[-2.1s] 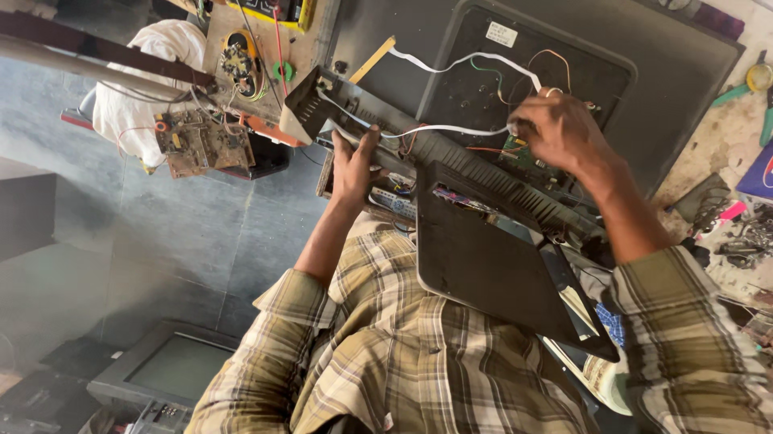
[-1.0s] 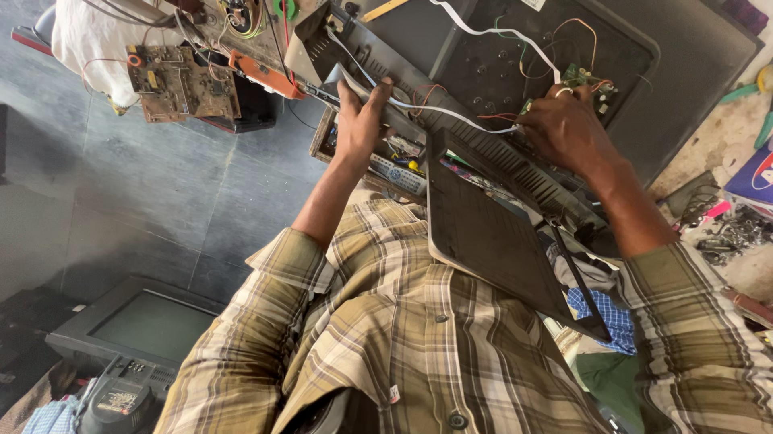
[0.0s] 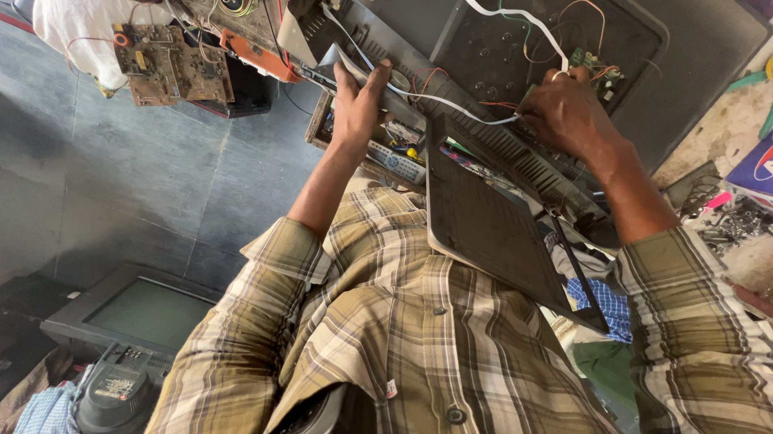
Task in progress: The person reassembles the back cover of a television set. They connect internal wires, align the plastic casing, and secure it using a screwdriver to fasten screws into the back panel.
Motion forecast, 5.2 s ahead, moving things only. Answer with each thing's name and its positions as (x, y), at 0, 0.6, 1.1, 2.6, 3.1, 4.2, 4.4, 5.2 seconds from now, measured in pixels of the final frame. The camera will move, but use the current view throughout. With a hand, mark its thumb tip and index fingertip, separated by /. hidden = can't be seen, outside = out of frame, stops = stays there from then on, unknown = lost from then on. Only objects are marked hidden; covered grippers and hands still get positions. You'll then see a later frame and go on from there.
left hand: (385, 66)/(364, 62) (385, 66)/(367, 61) (384, 68)/(360, 53) (375, 64)/(353, 52) (354, 62)/(322, 51) (360, 25)/outside (362, 26)/outside (369, 38)/outside
right hand: (519, 118)/(518, 117) (523, 115)/(521, 111) (522, 109)/(524, 110) (516, 98)/(509, 92) outside outside outside outside

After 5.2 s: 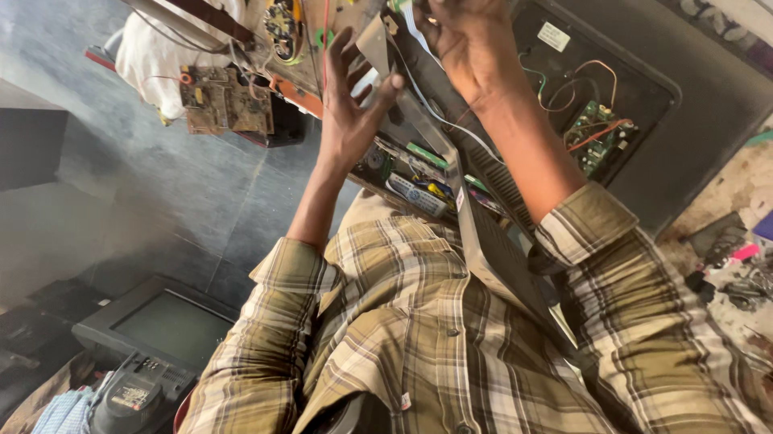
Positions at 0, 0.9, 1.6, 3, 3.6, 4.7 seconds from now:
dark plastic TV back cover: (486, 219) (495, 218) (482, 220) (565, 198) (588, 160) (580, 121)
narrow circuit board strip with ribbon cable: (400, 6) (469, 6) (375, 25) (394, 64) (394, 64) hidden
left hand: (399, 85)/(345, 31) (426, 82)/(411, 73) (387, 106)/(369, 92) (399, 93)/(375, 110) (419, 86)/(397, 99) (407, 112)/(384, 104)
right hand: (437, 5)/outside (464, 24)/(462, 15) (375, 81)/(375, 56) (593, 294)/(638, 259) (599, 260)/(637, 234) (599, 255)/(635, 212)

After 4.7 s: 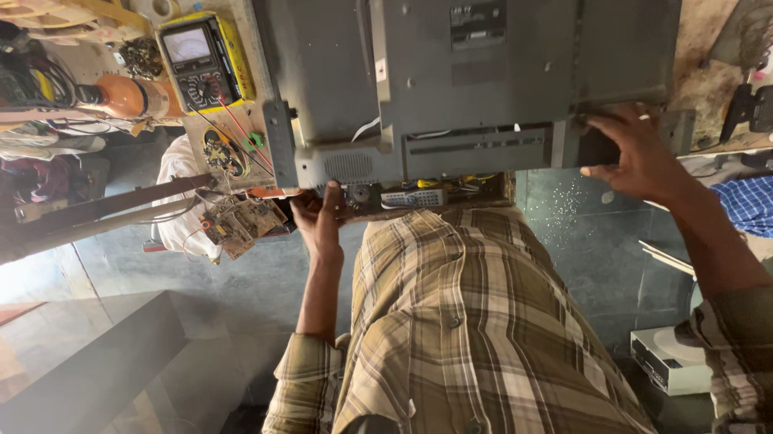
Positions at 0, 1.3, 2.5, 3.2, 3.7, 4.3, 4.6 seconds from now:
dark plastic TV back cover: (473, 90) (489, 102) (480, 93) (471, 94) (482, 75) (479, 108) (499, 79)
left hand: (332, 185)/(315, 187) (377, 149)/(383, 137) (389, 135)/(374, 134) (392, 171)/(369, 121) (314, 196)/(292, 193) (327, 198)/(296, 201) (310, 196)/(303, 196)
right hand: (585, 179)/(590, 121) (603, 174)/(604, 119) (581, 165)/(590, 111) (588, 158)/(596, 102) (592, 154)/(601, 110) (593, 167)/(600, 124) (596, 166)/(604, 119)

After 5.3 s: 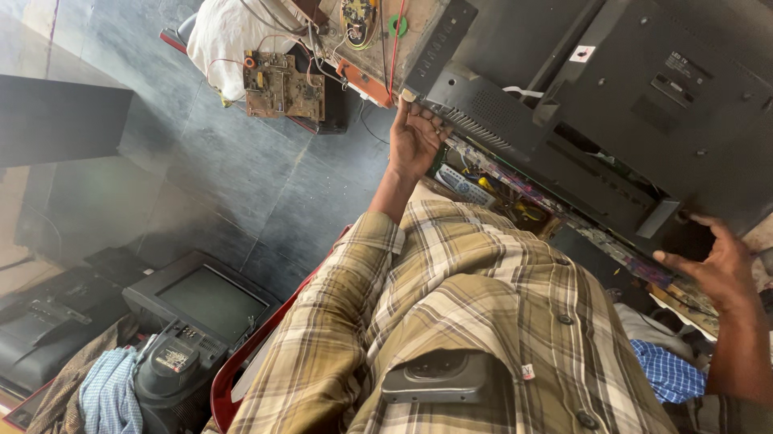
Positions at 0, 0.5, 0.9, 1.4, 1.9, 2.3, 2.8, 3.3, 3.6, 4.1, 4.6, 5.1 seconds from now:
dark plastic TV back cover: (628, 135) (626, 132) (631, 133) (637, 130) (639, 129) (640, 120) (641, 128) (647, 135) (645, 147) (595, 99) stops
left hand: (400, 100)/(427, 107) (429, 110)/(446, 106) (445, 116)/(460, 104) (461, 113)/(456, 110) (463, 112)/(468, 106) (464, 98)/(454, 96) (476, 100)/(462, 107) (487, 102)/(460, 110) (481, 112)/(458, 116) (377, 211)/(364, 211) (355, 275)/(338, 274) (346, 260)/(340, 266)
right hand: (657, 259)/(688, 222) (648, 260)/(683, 222) (651, 259)/(685, 220) (654, 261)/(689, 220) (657, 256)/(691, 216) (662, 247)/(697, 205) (667, 251)/(706, 210) (670, 256)/(708, 218) (684, 259)/(727, 232) (547, 293)/(546, 283) (508, 266)/(506, 262) (478, 233)/(477, 230)

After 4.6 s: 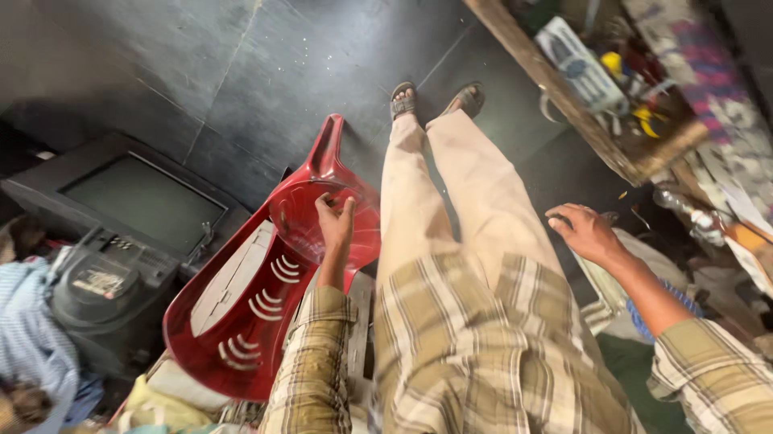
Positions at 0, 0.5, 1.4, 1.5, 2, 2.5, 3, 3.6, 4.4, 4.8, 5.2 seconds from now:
dark plastic TV back cover: (743, 48) (743, 48) (743, 48) (743, 48) (743, 48) (743, 48) (743, 48) (758, 30) (738, 51) (746, 55) outside
black power cord with white connector: hidden hidden (491, 78) (494, 108) (415, 188) (420, 265) (489, 268) (620, 187) (642, 158) (720, 153) (603, 172)
left hand: (352, 202)/(330, 195) (340, 173)/(331, 179) (316, 182)/(316, 183) (320, 178)/(317, 184) (365, 161)/(356, 157) (372, 147)/(370, 125) (446, 132)/(437, 130) (620, 99)/(717, 10) (653, 84)/outside (665, 83)/outside (722, 89)/outside
right hand: (551, 222)/(549, 214) (512, 162)/(511, 157) (482, 91)/(482, 85) (458, 122)/(455, 118) (438, 219)/(428, 215) (522, 283)/(530, 270) (660, 291)/(664, 261) (671, 168)/(665, 136) (689, 124)/(646, 129) (735, 134)/(700, 133) (638, 164)/(663, 122)

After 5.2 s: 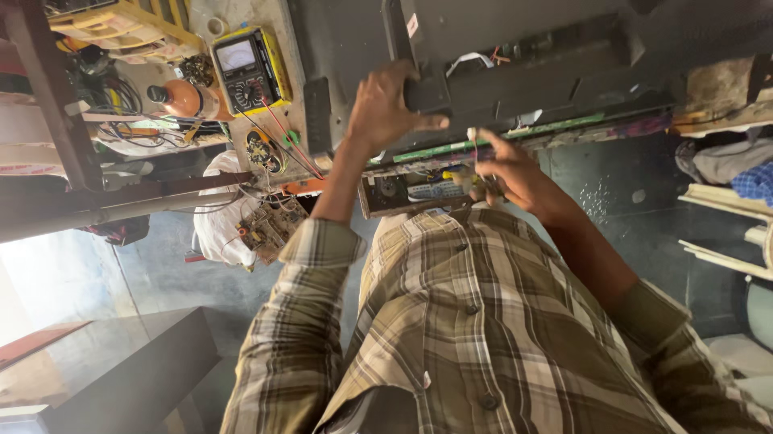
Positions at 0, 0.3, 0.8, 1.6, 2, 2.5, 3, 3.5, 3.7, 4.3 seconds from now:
dark plastic TV back cover: (525, 36) (531, 47) (521, 11) (524, 16) (511, 18) (513, 24) (526, 27) (528, 26) (531, 23) (537, 25)
black power cord with white connector: (476, 187) (475, 160) (495, 173) (470, 147) (458, 135) (482, 132) (440, 138) (441, 148) stops
left hand: (444, 127)/(413, 81) (437, 98)/(407, 51) (440, 91)/(407, 39) (437, 128)/(413, 81) (433, 130)/(411, 85) (431, 128)/(410, 83) (432, 128)/(416, 82) (435, 129)/(416, 82) (439, 129)/(415, 81) (443, 124)/(421, 79)
right hand: (479, 170)/(476, 137) (469, 123)/(477, 105) (492, 128)/(489, 115) unknown

